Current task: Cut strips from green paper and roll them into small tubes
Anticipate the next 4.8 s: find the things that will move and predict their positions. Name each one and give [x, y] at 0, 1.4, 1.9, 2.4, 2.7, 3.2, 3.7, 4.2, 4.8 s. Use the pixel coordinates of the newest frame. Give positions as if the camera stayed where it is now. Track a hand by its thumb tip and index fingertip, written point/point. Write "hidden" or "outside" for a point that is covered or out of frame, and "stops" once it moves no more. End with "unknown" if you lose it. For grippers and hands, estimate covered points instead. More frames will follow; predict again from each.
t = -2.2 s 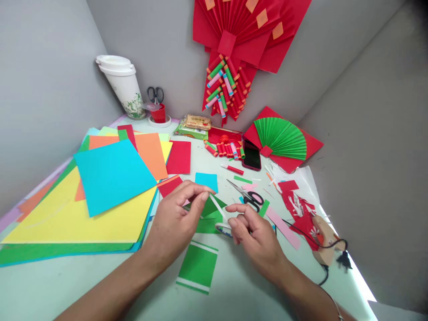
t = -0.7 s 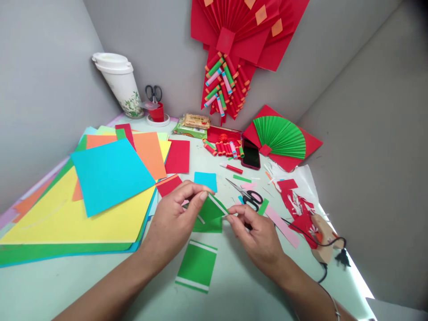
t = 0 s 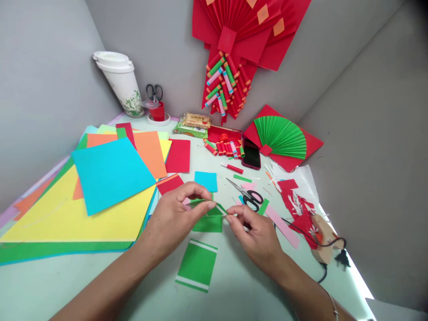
green paper square with tape strips: [210, 210] [212, 214] [213, 217] [214, 218] [208, 220] [198, 226] [190, 223] [198, 219] [194, 214]
thin roll of white tape: hidden hidden [236, 239] [238, 239] [235, 244] [225, 219] [216, 204] [213, 204] [215, 195]
left hand: [215, 200]/[210, 204] [217, 202]/[216, 202] [219, 203]/[213, 199] [218, 206]/[215, 202] [222, 218]/[216, 218] [212, 215]/[207, 218] [204, 206]/[200, 206] [208, 205]/[202, 211] [205, 192]/[203, 197]
right hand: [231, 217]/[225, 216] [225, 220]/[227, 213] [225, 216]/[230, 217] [230, 216]/[230, 218] [225, 225]/[222, 226] [225, 230]/[212, 211] [225, 206]/[211, 188] [223, 204]/[211, 190] [254, 199]/[248, 191]

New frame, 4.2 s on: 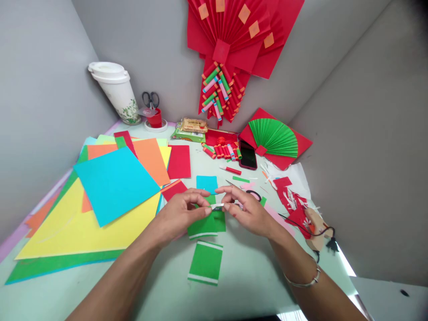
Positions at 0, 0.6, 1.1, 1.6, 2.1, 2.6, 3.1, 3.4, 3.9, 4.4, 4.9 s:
green paper square with tape strips: [206, 222] [204, 217] [201, 218] [196, 209] [199, 211] [200, 212] [200, 212] [200, 212] [199, 211] [206, 217] [199, 241]
thin roll of white tape: [219, 207] [218, 199] [219, 198] [210, 189] [213, 192] [214, 192] [213, 191] [213, 191] [210, 189] [216, 197] [228, 227]
black-handled scissors: [249, 193] [247, 195] [249, 186] [230, 221] [225, 219] [221, 218] [220, 217] [220, 217] [239, 192] [234, 226] [238, 194]
left hand: [215, 209]/[210, 215] [211, 197]/[209, 202] [209, 196]/[207, 201] [201, 186]/[196, 193] [205, 190]/[199, 196] [205, 191]/[200, 197] [205, 191]/[199, 196] [206, 191]/[200, 196] [204, 189]/[199, 194] [210, 196]/[206, 201] [221, 215]/[213, 218]
right hand: [227, 206]/[215, 194] [254, 199]/[248, 191] [252, 195]/[249, 178] [232, 229]/[218, 213] [226, 228]/[214, 211] [222, 226]/[210, 210] [220, 225]/[207, 212] [220, 225]/[207, 213] [241, 198]/[237, 187] [236, 229]/[225, 214] [245, 199]/[239, 191]

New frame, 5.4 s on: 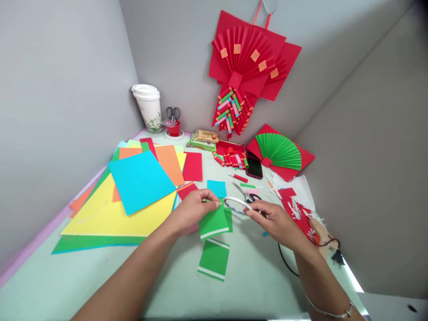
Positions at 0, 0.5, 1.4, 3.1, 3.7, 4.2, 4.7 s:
green paper square with tape strips: [213, 221] [218, 224] hidden [210, 233] [210, 233] hidden hidden
white lidded cup with leaf print: [149, 108] [149, 108] [143, 114] [205, 182] [214, 186] [216, 193] [221, 197]
left hand: [225, 204]/[220, 207] [226, 216]/[227, 219] [213, 210]/[217, 205] unknown
right hand: [245, 211]/[244, 218] [236, 209]/[230, 202] [135, 95]/[143, 90] [191, 183]/[181, 155] [194, 190]/[185, 152] [198, 195]/[182, 171] [206, 209]/[186, 180]

